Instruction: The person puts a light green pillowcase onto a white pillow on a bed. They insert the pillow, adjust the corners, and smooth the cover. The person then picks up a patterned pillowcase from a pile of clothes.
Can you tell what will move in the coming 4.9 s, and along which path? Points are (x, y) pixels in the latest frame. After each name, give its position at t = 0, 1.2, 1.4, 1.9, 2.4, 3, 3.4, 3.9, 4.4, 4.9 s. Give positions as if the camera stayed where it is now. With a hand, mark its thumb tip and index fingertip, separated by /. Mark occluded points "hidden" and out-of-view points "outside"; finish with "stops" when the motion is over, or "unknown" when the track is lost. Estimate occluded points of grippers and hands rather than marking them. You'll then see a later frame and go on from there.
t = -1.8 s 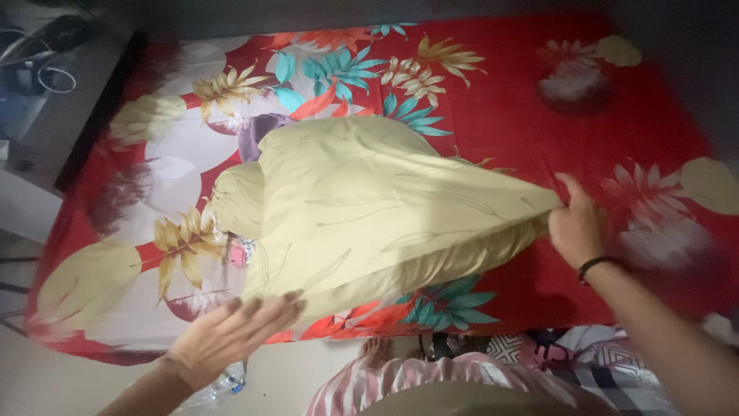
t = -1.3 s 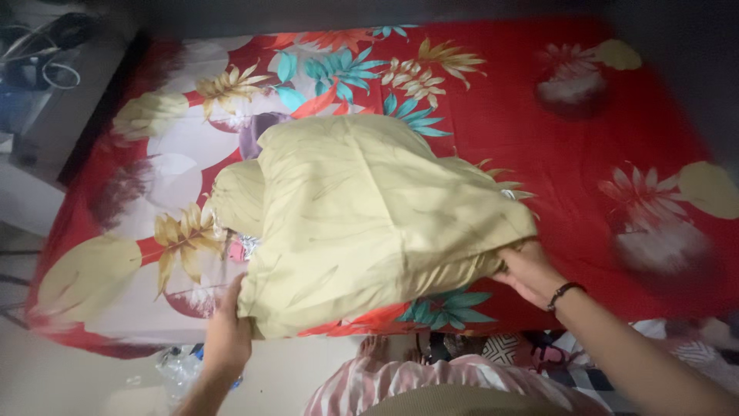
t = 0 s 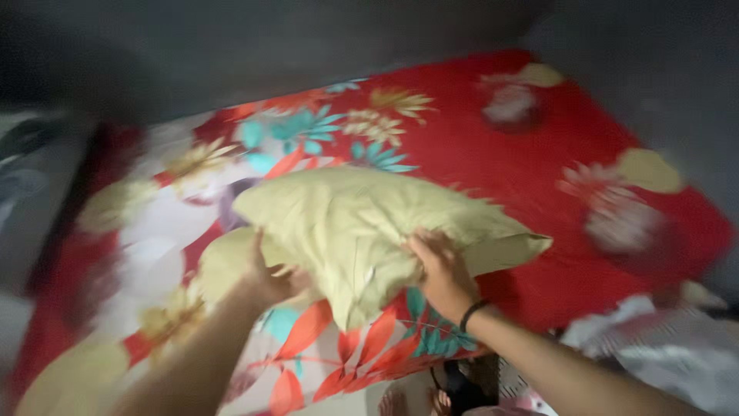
pillow in light green pillowcase: (369, 231) (331, 228) (336, 240) (356, 278) (351, 249) (333, 258) (342, 247) (332, 214) (339, 215) (329, 211)
left hand: (261, 228)/(292, 262) (262, 207)/(272, 224) (261, 234)/(275, 249) (288, 227)/(298, 236) (286, 147)/(287, 143) (216, 257)/(211, 267) (220, 209)/(204, 238) (258, 166)/(256, 155) (265, 221)/(246, 215) (296, 199)/(282, 188)
right hand: (420, 264)/(406, 241) (528, 219)/(533, 196) (543, 207)/(542, 180) (518, 212)/(522, 204) (464, 149)/(479, 148) (418, 183)/(448, 184) (425, 154)/(449, 174) (361, 134)/(372, 134) (408, 187)/(415, 176) (338, 185)/(331, 173)

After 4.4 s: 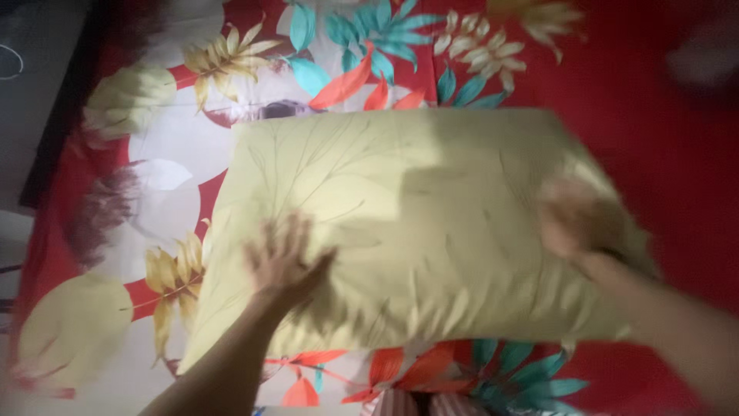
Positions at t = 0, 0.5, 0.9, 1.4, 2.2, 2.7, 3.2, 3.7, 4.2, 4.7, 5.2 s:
pillow in light green pillowcase: (410, 231) (400, 232) (394, 224) (401, 253) (404, 248) (384, 174) stops
pillow in pink and white patterned pillowcase: (585, 407) (585, 407) (585, 407) (585, 407) (585, 407) (585, 407) (585, 407) (585, 407) (585, 407) (585, 407) outside
left hand: (305, 249)/(275, 227) (360, 227)/(336, 196) (305, 166)/(282, 143) (319, 220)/(271, 204) (340, 302)/(322, 275) (288, 381)/(273, 363) outside/(415, 401) outside outside outside outside
right hand: (539, 227)/(550, 205) (432, 216)/(425, 194) (546, 148)/(556, 137) (532, 199)/(554, 188) (571, 312)/(575, 287) (561, 340)/(585, 312) outside outside outside outside outside

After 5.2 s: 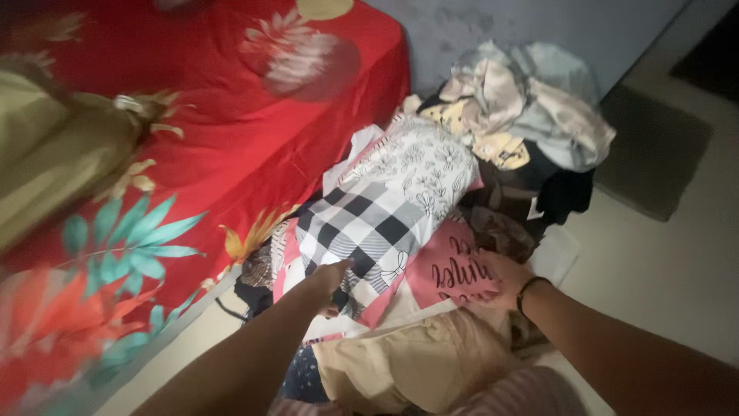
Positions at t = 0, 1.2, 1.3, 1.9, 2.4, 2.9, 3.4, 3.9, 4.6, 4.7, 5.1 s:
pillow in pink and white patterned pillowcase: (421, 283) (225, 357) outside outside outside outside outside outside outside hidden outside
left hand: (351, 260)/(336, 276) (225, 315)/(222, 353) (162, 367)/outside outside unknown
right hand: (478, 251)/(472, 258) (287, 323)/(269, 345) (203, 403)/outside outside unknown

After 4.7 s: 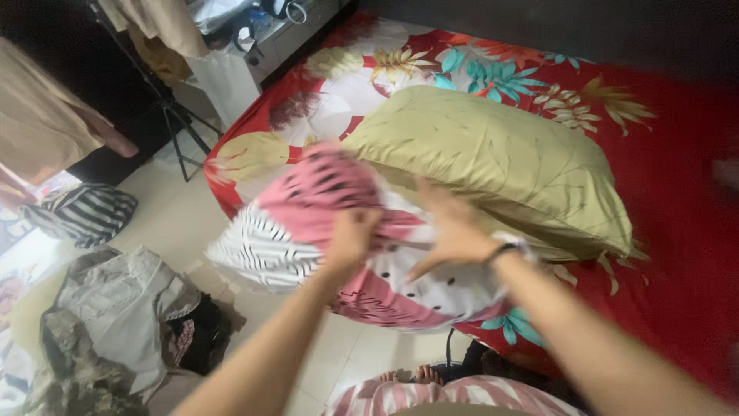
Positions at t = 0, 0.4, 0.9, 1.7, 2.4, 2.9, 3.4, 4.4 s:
pillow in pink and white patterned pillowcase: (364, 248) (403, 239) (410, 232) (418, 230) (410, 232) (404, 228) stops
left hand: (377, 212)/(385, 223) (337, 184)/(346, 196) (301, 194)/(316, 194) (398, 158)/(372, 146) (348, 303)/(328, 274) (306, 292)/(314, 286) (306, 203)/(320, 226) (394, 188)/(392, 175)
right hand: (418, 264)/(427, 184) (433, 217)/(431, 210) (464, 197)/(455, 197) (473, 220)/(463, 220) (463, 212)/(453, 212) (449, 193)/(441, 193) (445, 197)/(438, 194) (453, 164)/(458, 128)

